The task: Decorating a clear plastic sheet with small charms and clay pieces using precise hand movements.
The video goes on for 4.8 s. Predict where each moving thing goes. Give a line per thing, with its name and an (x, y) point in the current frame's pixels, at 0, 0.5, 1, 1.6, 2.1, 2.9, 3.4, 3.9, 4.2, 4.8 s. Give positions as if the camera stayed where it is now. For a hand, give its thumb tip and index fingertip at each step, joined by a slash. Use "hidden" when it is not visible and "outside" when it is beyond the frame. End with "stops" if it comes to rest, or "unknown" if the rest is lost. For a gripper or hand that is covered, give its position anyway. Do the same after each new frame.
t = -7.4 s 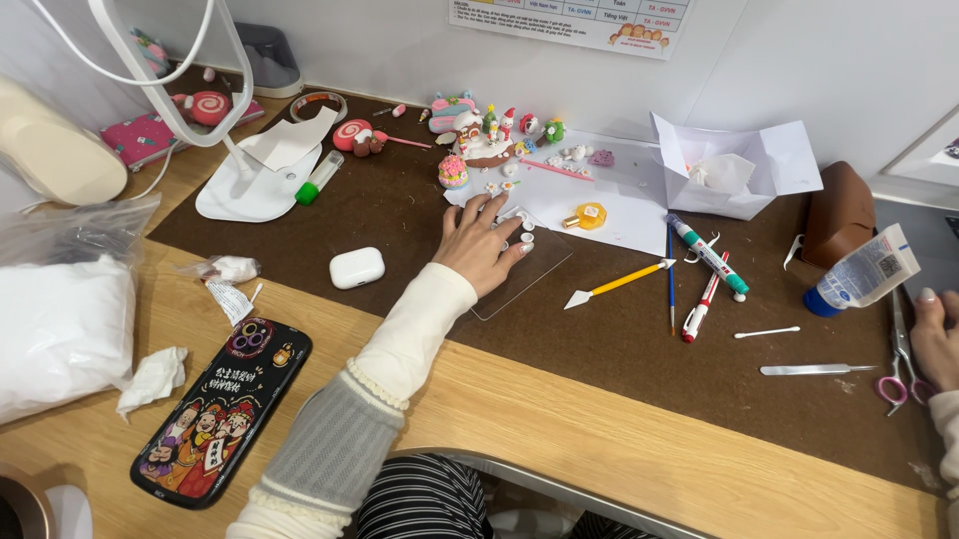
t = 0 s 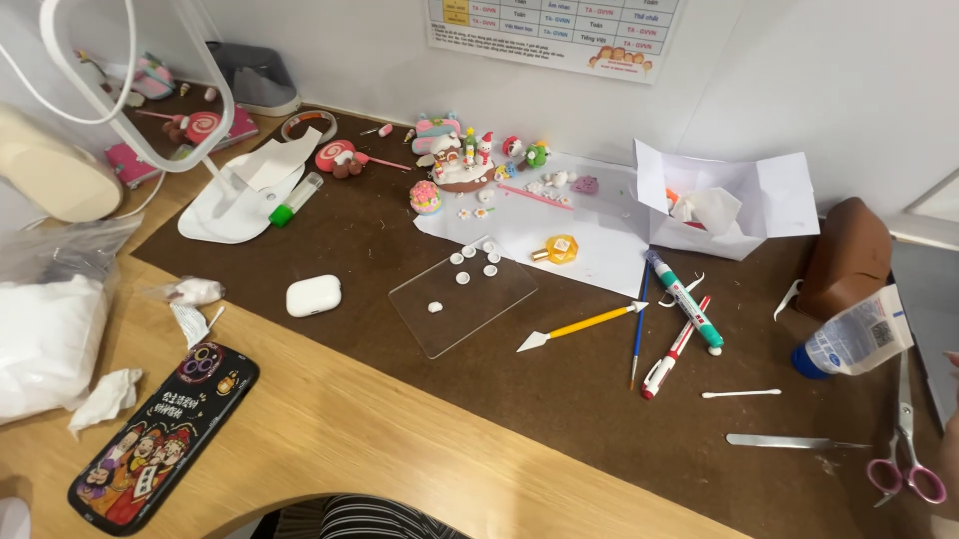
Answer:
small white clay piece: (435, 307) (435, 307) (435, 307) hidden hidden hidden (449, 284) (442, 287) (442, 292) (437, 295)

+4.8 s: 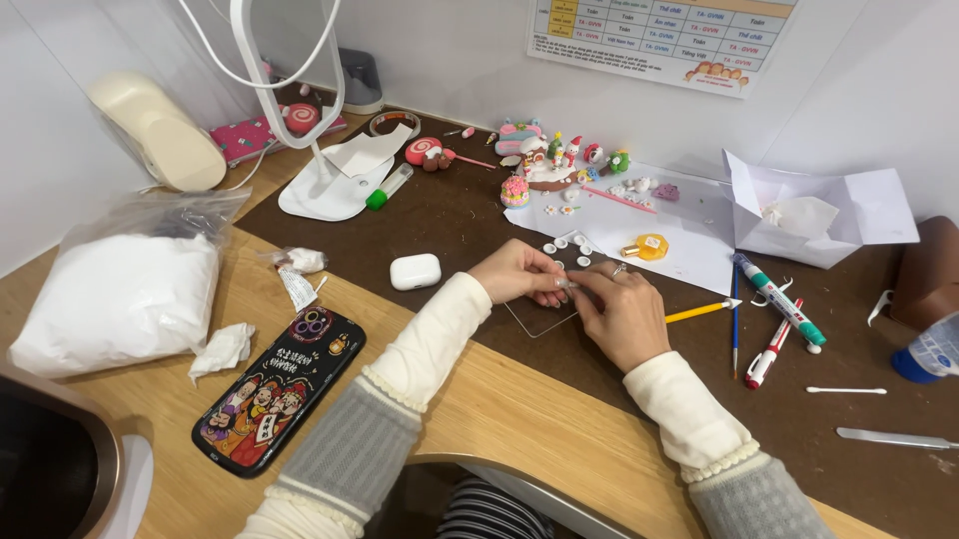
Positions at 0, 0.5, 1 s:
small white clay piece: (565, 281) (558, 276) (536, 263)
left hand: (564, 286)/(569, 284) (547, 284)/(556, 279) (539, 267)/(535, 287)
right hand: (575, 292)/(571, 280) (584, 286)/(582, 278) (564, 306)/(561, 300)

